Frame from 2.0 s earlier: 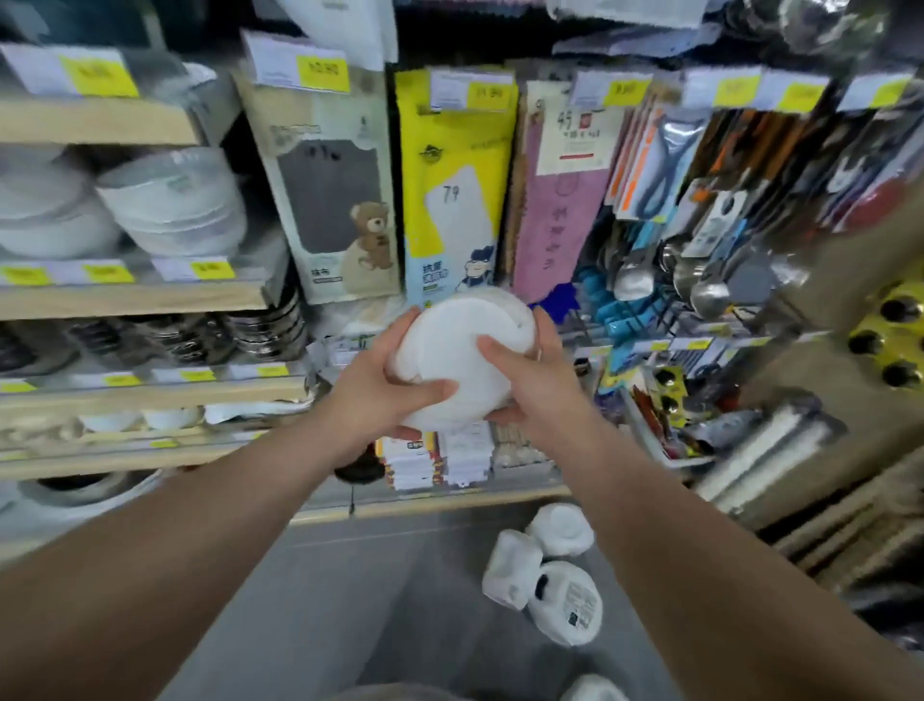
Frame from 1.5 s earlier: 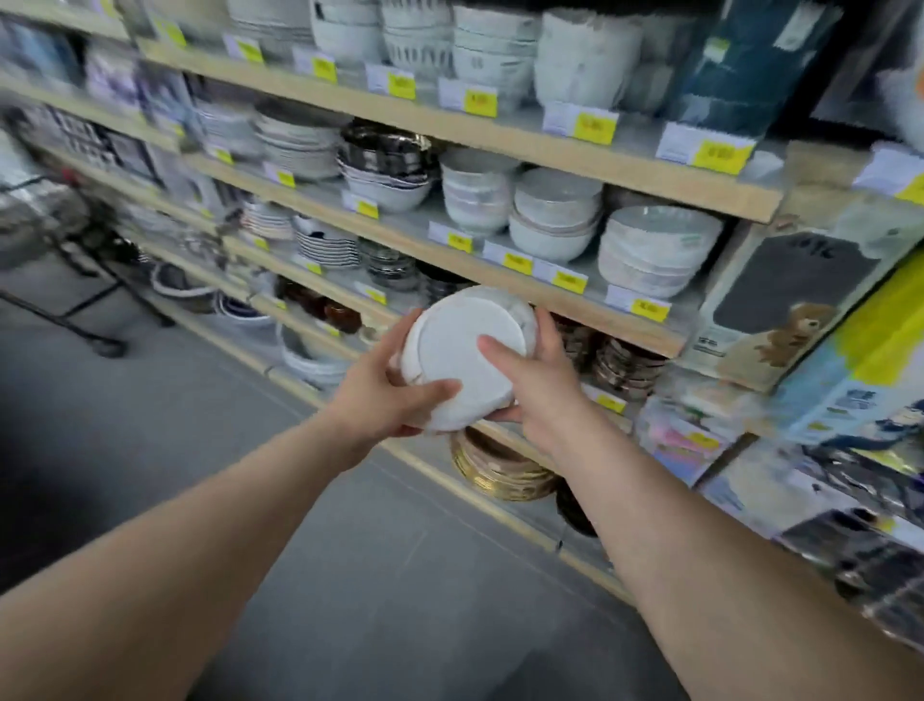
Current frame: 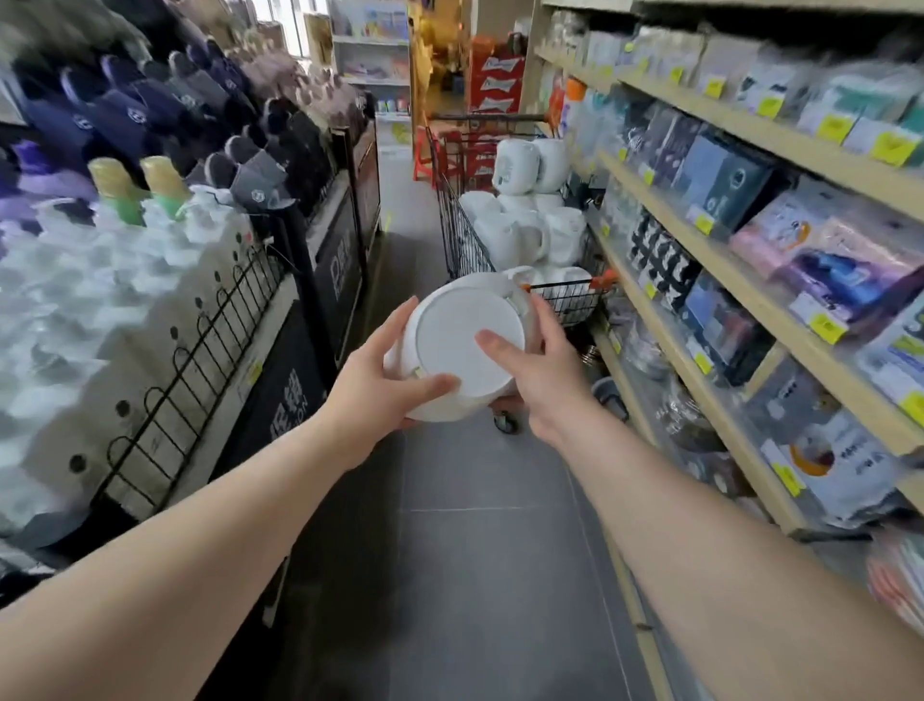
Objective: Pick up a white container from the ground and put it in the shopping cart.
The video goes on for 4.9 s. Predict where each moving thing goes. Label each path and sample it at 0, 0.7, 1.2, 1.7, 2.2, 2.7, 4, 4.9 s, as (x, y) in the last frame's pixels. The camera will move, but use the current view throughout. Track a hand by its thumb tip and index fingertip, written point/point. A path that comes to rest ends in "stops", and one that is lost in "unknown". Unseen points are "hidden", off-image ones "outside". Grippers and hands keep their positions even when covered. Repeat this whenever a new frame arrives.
white plastic detergent jug: (465, 347) (435, 176) (439, 138) (472, 144) (473, 152) (470, 149) hidden hidden
left hand: (460, 373)/(420, 292) (434, 181)/(409, 148) (431, 138)/(426, 112) (463, 142)/(466, 122) (473, 143)/(481, 137) (480, 137)/(492, 134) (772, 290)/(835, 264) unknown
right hand: (476, 330)/(524, 288) (443, 165)/(468, 154) (447, 133)/(471, 130) (479, 140)/(502, 143) (486, 144)/(503, 155) (489, 139)/(504, 147) (773, 289)/(810, 300) unknown

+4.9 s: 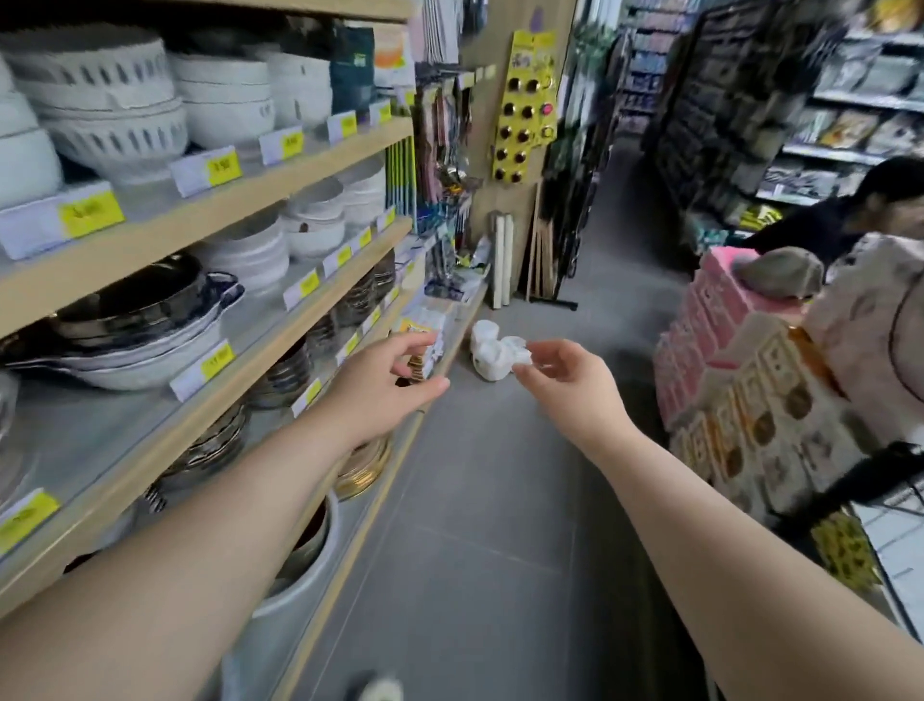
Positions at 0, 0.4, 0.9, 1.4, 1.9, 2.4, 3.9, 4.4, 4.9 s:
white plastic detergent jug: (492, 361) (492, 361) (492, 361) (492, 361) (492, 361) (493, 360) (490, 196) (478, 251) (563, 425)
left hand: (445, 378)/(440, 333) (486, 268)/(485, 246) (515, 237)/(509, 227) (500, 238)/(494, 235) (490, 290)/(484, 289) (494, 336)/(485, 339) (495, 180)/(479, 169) (508, 226)/(486, 226) (630, 351)/(637, 380)
right hand: (517, 361)/(525, 347) (526, 269)/(533, 265) (547, 240)/(549, 239) (524, 239)/(526, 241) (509, 291)/(511, 293) (491, 346)/(504, 350) (508, 182)/(500, 174) (502, 221)/(478, 209) (576, 365)/(541, 365)

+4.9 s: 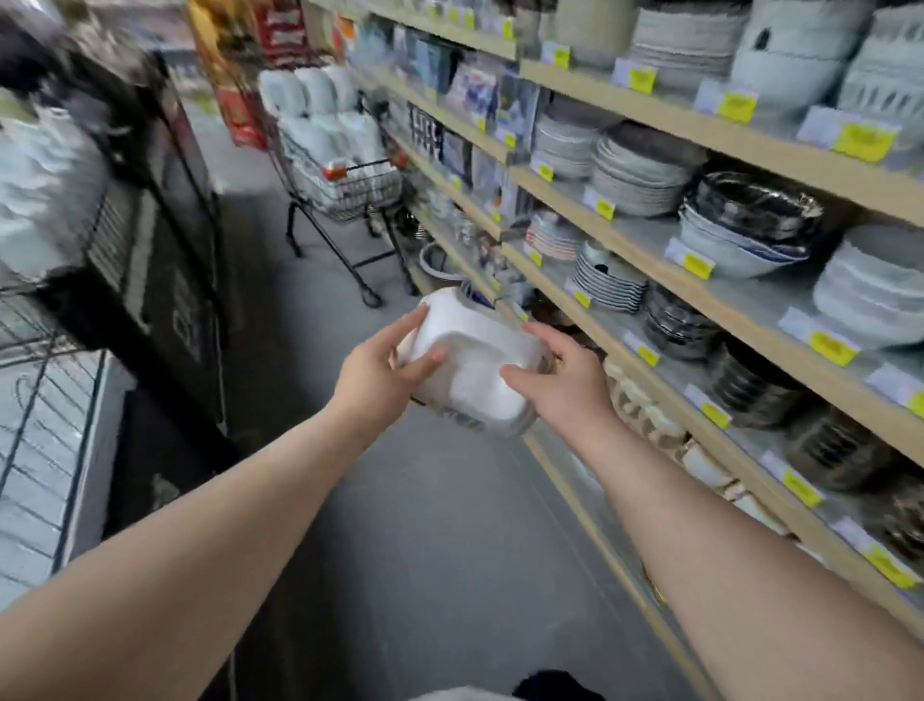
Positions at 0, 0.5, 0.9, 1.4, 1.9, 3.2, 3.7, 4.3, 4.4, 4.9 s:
white plastic detergent jug: (472, 361) (382, 221) (316, 180) (279, 127) (274, 92) (346, 76) (343, 64) (323, 59) (316, 53) (307, 45)
left hand: (455, 343)/(430, 300) (370, 194)/(345, 175) (296, 157)/(276, 144) (260, 106)/(247, 98) (259, 76)/(249, 70) (344, 75)/(350, 68) (345, 81)/(362, 76) (336, 74)/(348, 65) (334, 67)/(346, 59) (335, 48)/(349, 37)
right hand: (502, 369)/(520, 321) (407, 213)/(408, 187) (334, 171)/(334, 153) (290, 123)/(293, 109) (283, 89)/(286, 78) (358, 96)/(371, 97) (352, 72)/(370, 79) (340, 66)/(358, 71) (340, 61)/(356, 65) (335, 42)/(346, 43)

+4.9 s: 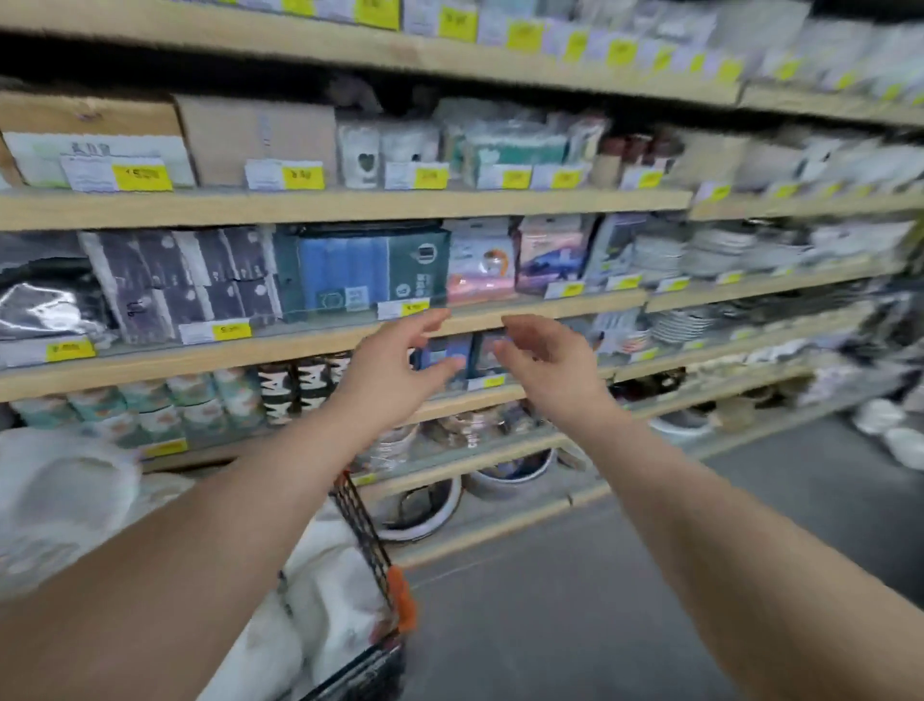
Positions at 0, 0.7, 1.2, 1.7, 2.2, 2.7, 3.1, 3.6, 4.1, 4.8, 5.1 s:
white plastic detergent jug: hidden hidden (871, 416) (871, 416) (871, 416) (871, 416) (871, 416) (871, 416) (872, 415) outside outside
left hand: (462, 360)/(452, 312) (791, 273)/(804, 245) (897, 282)/(910, 265) outside outside outside outside (907, 381)/(896, 377) (884, 410)/(865, 397) outside outside
right hand: (491, 341)/(500, 324) (845, 280)/(852, 274) outside outside outside outside outside outside (883, 400)/(888, 409) outside outside

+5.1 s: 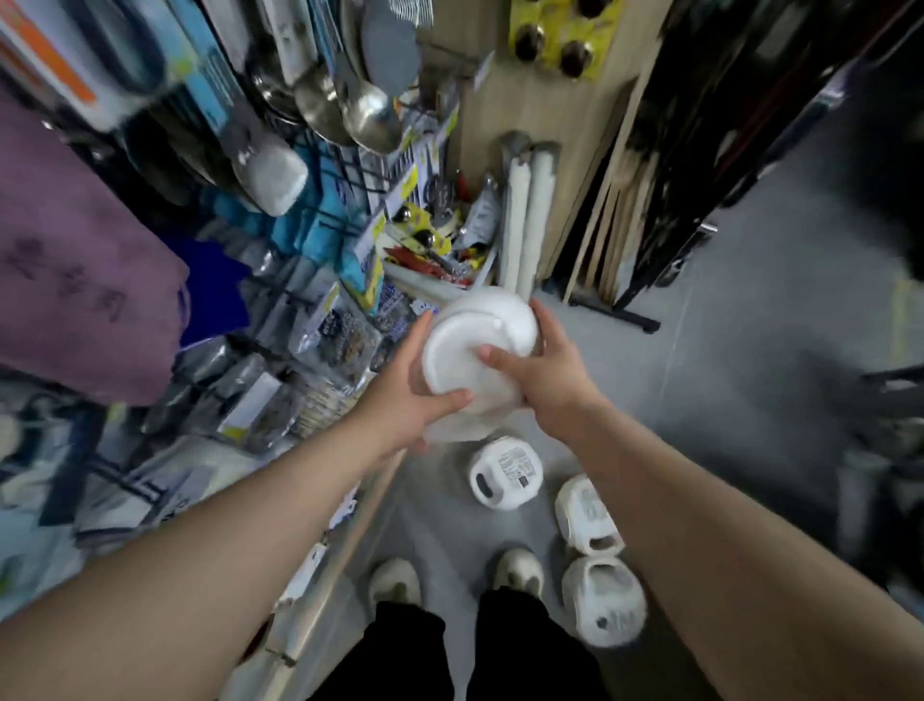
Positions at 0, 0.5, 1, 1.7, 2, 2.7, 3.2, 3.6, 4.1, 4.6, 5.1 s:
white plastic detergent jug: (476, 361) (395, 396) outside hidden hidden hidden hidden hidden hidden hidden hidden
left hand: (470, 393)/(433, 307) (416, 474)/(280, 359) unknown
right hand: (472, 346)/(525, 298) (389, 387)/(421, 266) outside unknown

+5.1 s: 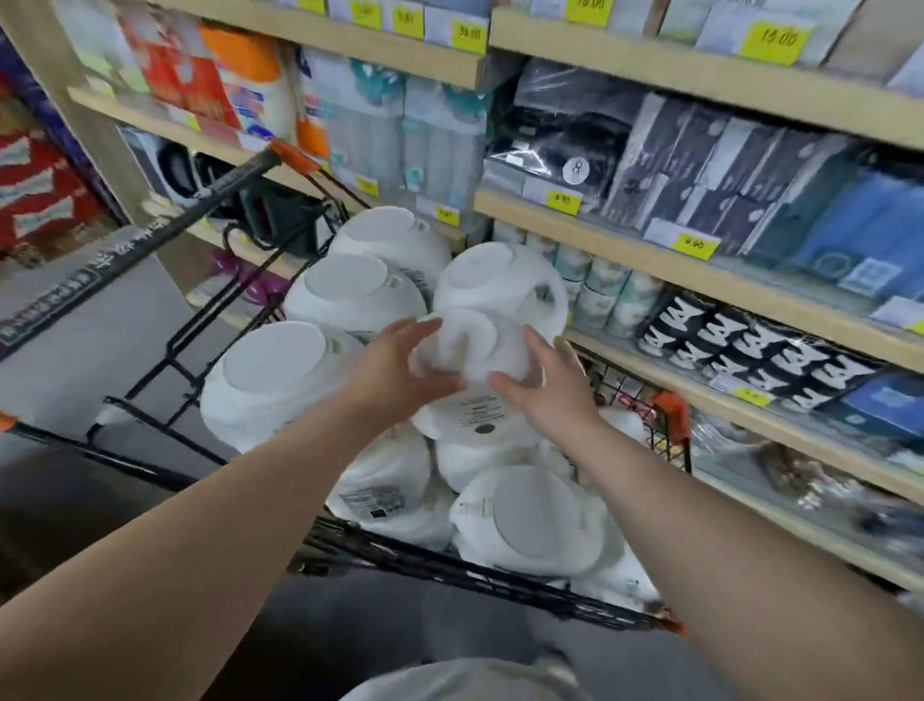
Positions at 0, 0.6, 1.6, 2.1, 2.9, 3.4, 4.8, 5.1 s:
left hand: (466, 379)/(439, 318) (515, 366)/(500, 323) outside unknown
right hand: (486, 368)/(525, 323) (558, 362)/(577, 339) unknown

